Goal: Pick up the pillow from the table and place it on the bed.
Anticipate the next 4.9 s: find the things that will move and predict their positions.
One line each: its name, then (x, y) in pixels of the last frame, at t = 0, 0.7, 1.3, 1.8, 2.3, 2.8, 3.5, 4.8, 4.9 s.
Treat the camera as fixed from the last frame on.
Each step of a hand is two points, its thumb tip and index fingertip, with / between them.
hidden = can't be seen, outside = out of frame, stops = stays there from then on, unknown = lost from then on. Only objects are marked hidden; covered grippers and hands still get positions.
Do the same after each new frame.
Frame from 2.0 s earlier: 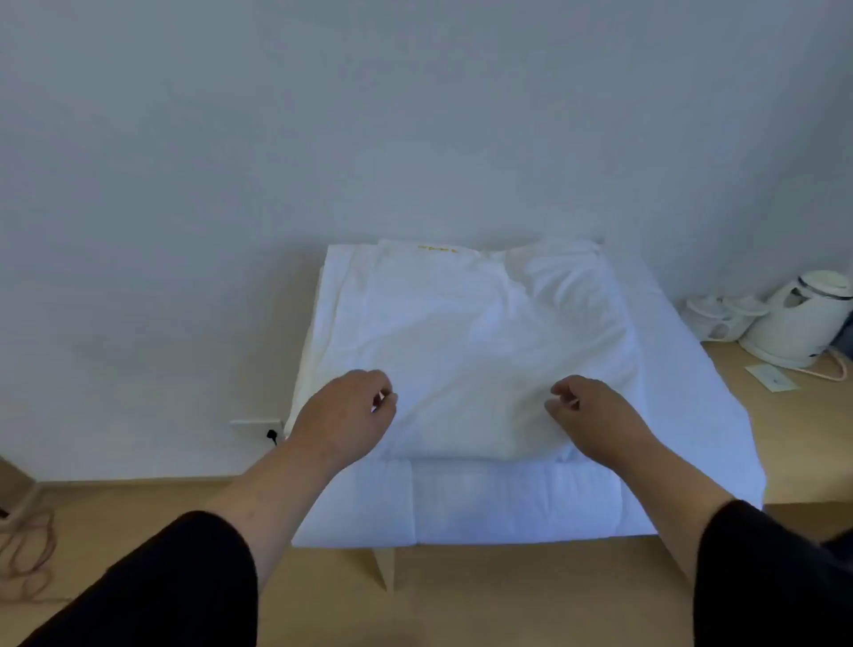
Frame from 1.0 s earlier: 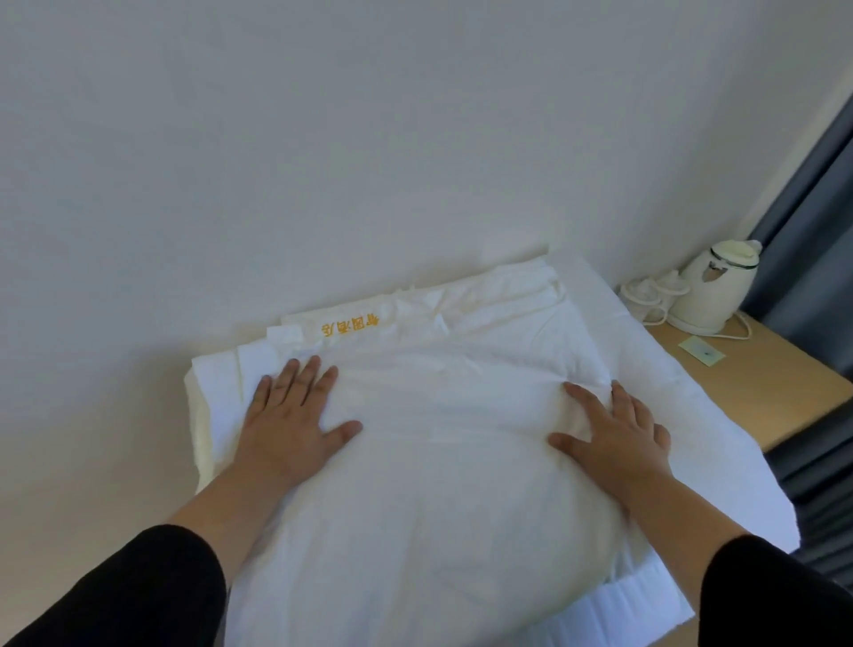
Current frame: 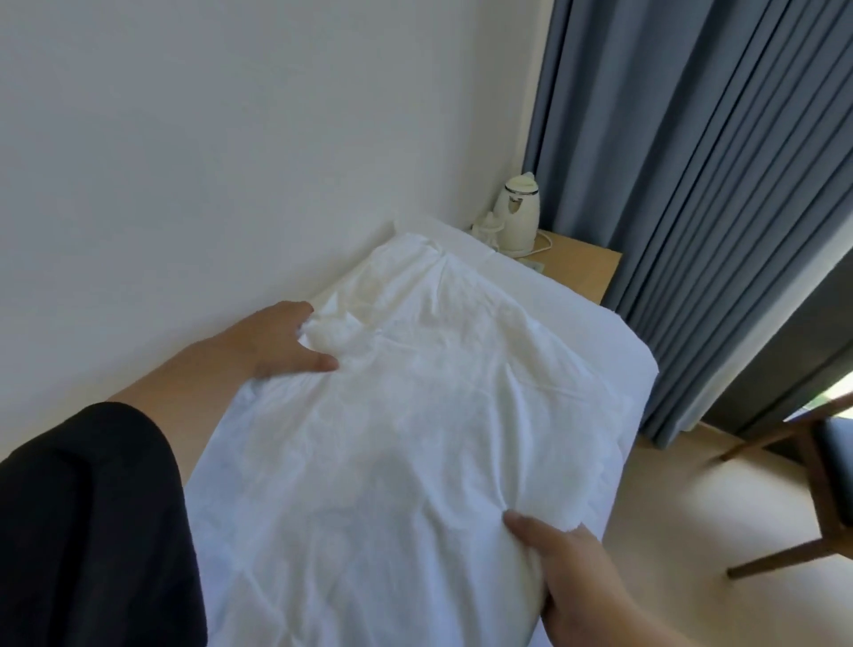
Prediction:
folded white pillow cover with gold lettering: (407, 447) (458, 463) outside outside outside hidden hidden hidden hidden
left hand: (336, 362)/(309, 330) (381, 421)/(379, 400) (821, 482)/(747, 411) outside outside unknown
right hand: (500, 520)/(509, 498) (607, 468)/(597, 457) outside outside unknown

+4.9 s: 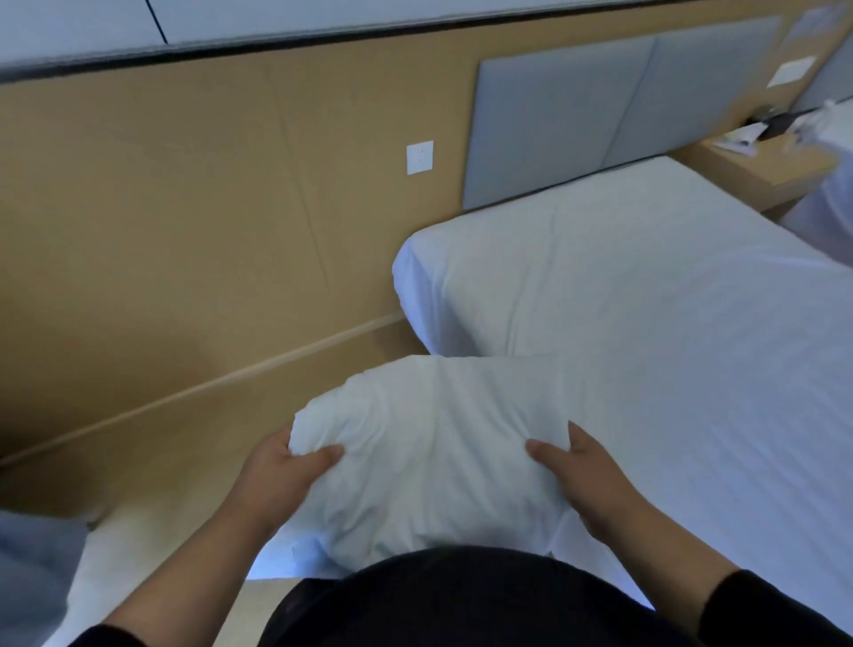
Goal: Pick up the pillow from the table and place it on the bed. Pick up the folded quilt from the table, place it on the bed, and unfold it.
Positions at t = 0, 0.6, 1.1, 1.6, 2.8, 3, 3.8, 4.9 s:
folded white pillow cover with gold lettering: (429, 460) (468, 267) (532, 182) (527, 193) hidden hidden hidden hidden
left hand: (346, 452)/(335, 431) (428, 221)/(428, 213) (505, 133)/(499, 124) (514, 207)/(519, 206) (647, 560)/(675, 585) outside unknown
right hand: (527, 437)/(526, 420) (535, 269)/(536, 265) (593, 195)/(616, 196) (563, 219)/(582, 225) outside outside unknown

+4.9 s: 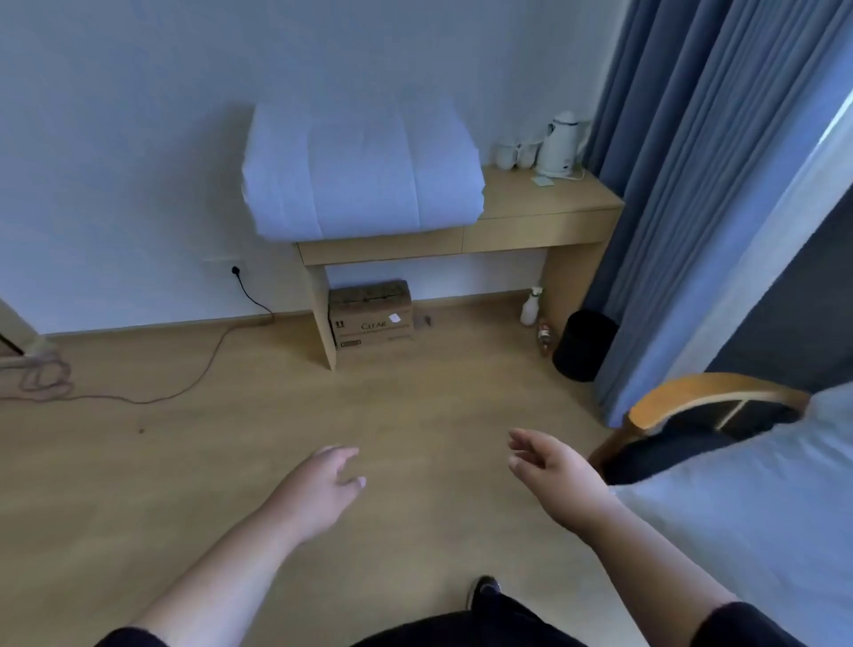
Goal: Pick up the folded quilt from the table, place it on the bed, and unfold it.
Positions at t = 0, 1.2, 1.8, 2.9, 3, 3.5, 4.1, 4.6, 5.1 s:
white padded quilt: (363, 167) (363, 167) (363, 167) (355, 174) (354, 172) (365, 177) (392, 184) (397, 204) (396, 209)
left hand: (361, 478)/(357, 450) (279, 152)/(279, 141) (302, 132)/(306, 122) (305, 135)/(312, 131) (304, 134)/(312, 130) (308, 147)/(324, 144) (349, 156)/(366, 151) (365, 167)/(382, 170) (372, 176)/(388, 173)
right hand: (510, 458)/(509, 433) (329, 158)/(339, 147) (342, 151)/(354, 152) (311, 188)/(321, 209) (313, 187)/(325, 205) (349, 187)/(357, 209) (348, 164)/(374, 162) (372, 175)/(385, 185) (391, 199)/(412, 230)

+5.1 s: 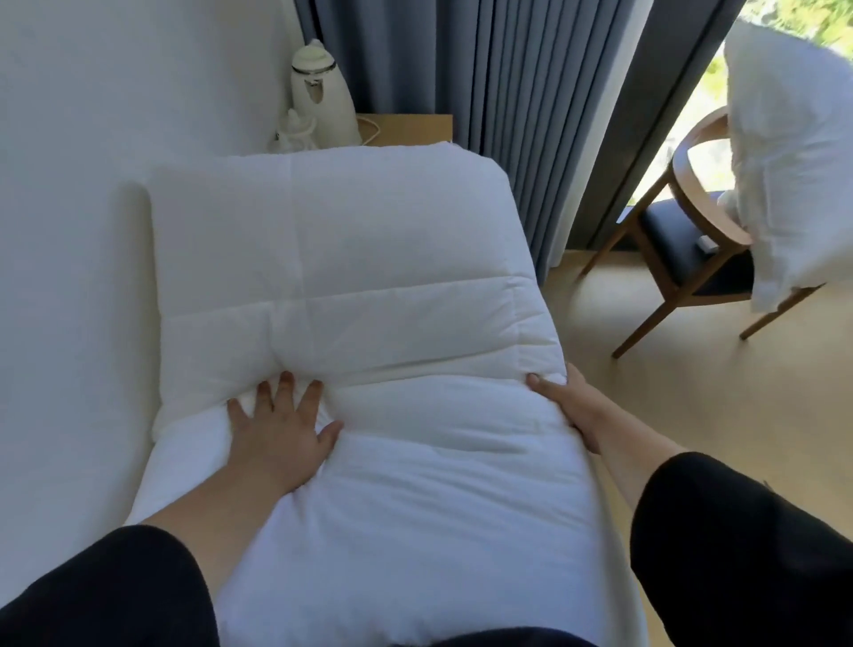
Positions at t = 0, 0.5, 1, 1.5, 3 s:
white padded quilt: (367, 394) (356, 382) (348, 379) (372, 389) (381, 415)
left hand: (334, 417)/(310, 379) (481, 421)/(454, 331) (431, 415)/(410, 352) (189, 453)/(131, 472) (263, 397)/(252, 412)
right hand: (521, 380)/(540, 367) (530, 365)/(527, 335) (403, 387)/(454, 372) (409, 388)/(442, 353) (461, 373)/(461, 369)

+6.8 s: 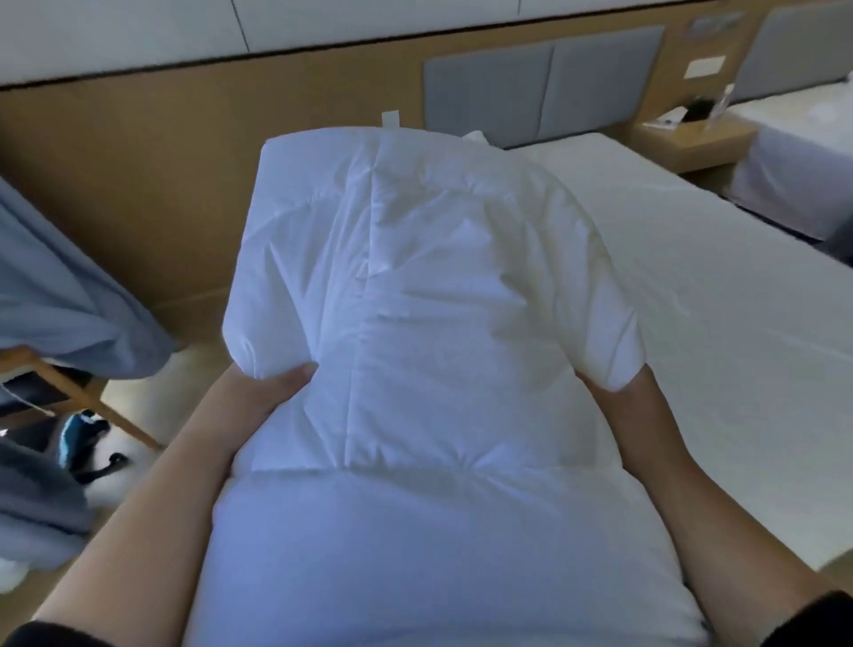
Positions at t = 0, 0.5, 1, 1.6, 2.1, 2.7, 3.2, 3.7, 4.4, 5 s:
white padded quilt: (433, 380) (546, 313) (611, 274) (600, 234) (576, 260) (606, 231) (691, 322) (728, 411) (723, 413) (663, 373)

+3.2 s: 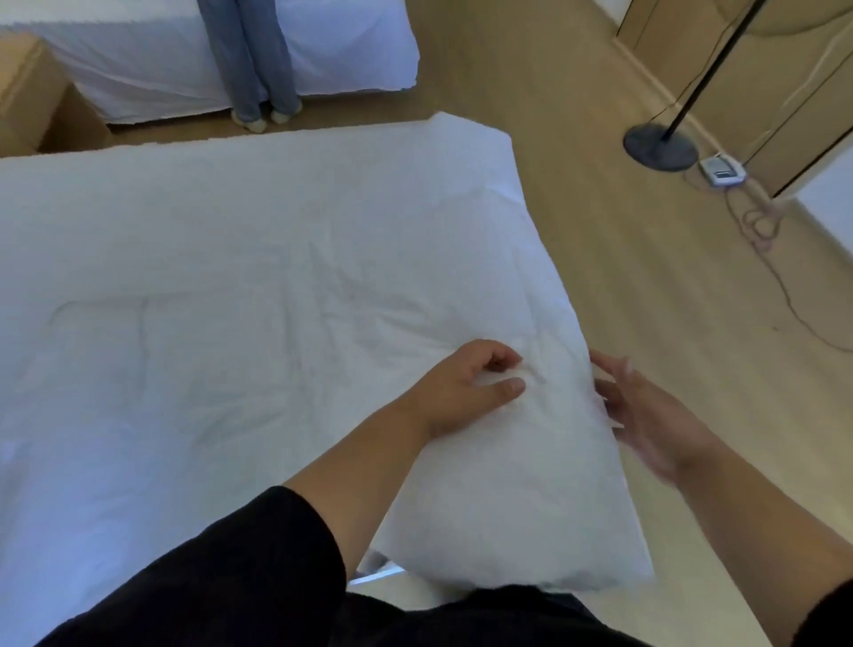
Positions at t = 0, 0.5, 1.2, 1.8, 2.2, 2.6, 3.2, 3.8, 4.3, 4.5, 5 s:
white padded quilt: (400, 387) (469, 371) (463, 370) (387, 388) (327, 388) (276, 397) (236, 402) (12, 429) outside outside (132, 434)
left hand: (516, 383)/(516, 365) (492, 493)/(473, 457) (520, 441)/(512, 441) (265, 512)/(247, 480) (234, 515)/(238, 482) (108, 509)/(99, 494) (62, 456)/(95, 452) outside outside outside (123, 411)/(141, 396)
right hand: (615, 360)/(575, 352) (574, 465)/(580, 428) (555, 459)/(554, 459) (501, 455)/(532, 439) (414, 430)/(426, 421) (305, 474)/(314, 472) (313, 465)/(327, 464) (12, 462)/(30, 445) outside outside (258, 502)/(263, 482)

